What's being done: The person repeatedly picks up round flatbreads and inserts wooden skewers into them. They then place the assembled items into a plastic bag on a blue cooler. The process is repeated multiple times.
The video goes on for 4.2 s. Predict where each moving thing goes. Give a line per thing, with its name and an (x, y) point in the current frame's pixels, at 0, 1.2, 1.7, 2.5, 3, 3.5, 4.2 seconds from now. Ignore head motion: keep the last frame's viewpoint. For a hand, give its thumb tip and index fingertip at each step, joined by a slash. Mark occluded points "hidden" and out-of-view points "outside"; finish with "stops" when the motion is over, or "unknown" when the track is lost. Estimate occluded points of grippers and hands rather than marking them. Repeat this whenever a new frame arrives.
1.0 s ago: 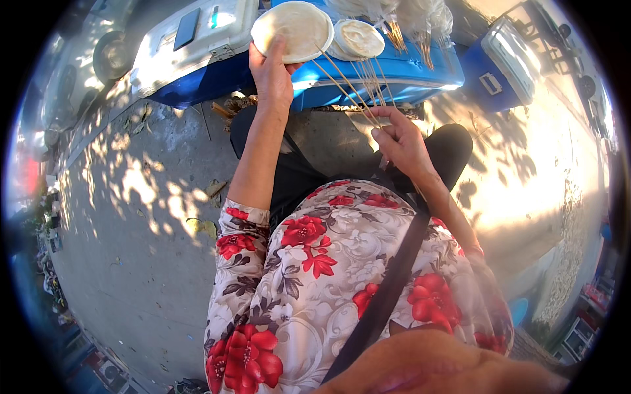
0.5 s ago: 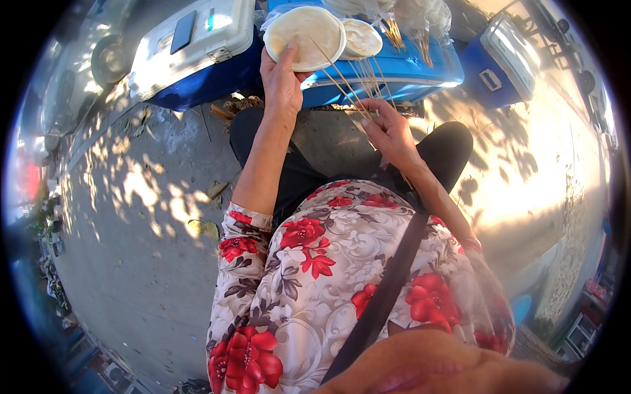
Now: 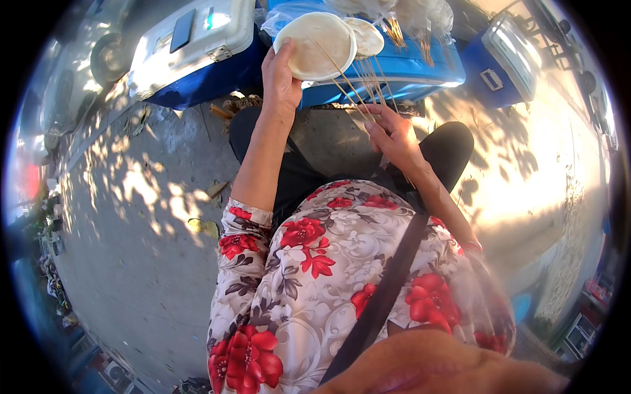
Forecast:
round white flatbread: (315, 46) (342, 59) (297, 44) (316, 52) (339, 68) (339, 79) (359, 33)
wooden skewer: (358, 106) hidden (356, 110) (365, 127) (373, 142) (375, 142) (365, 88)
wooden skewer: (348, 83) (350, 70) (366, 94) (375, 107) (390, 135) (395, 144) (376, 86)
left hand: (289, 40)/(289, 34) (322, 53)/(318, 44) (283, 40)/(279, 34) (302, 45)/(296, 36) (331, 58)/(320, 45) (328, 71)/(324, 63) (337, 83)/(335, 73)
right hand: (369, 126)/(364, 112) (365, 109)/(359, 102) (399, 142)/(390, 121) (395, 139)/(385, 116) (383, 122)/(374, 105) (375, 107)/(371, 108) (368, 86)/(384, 75)

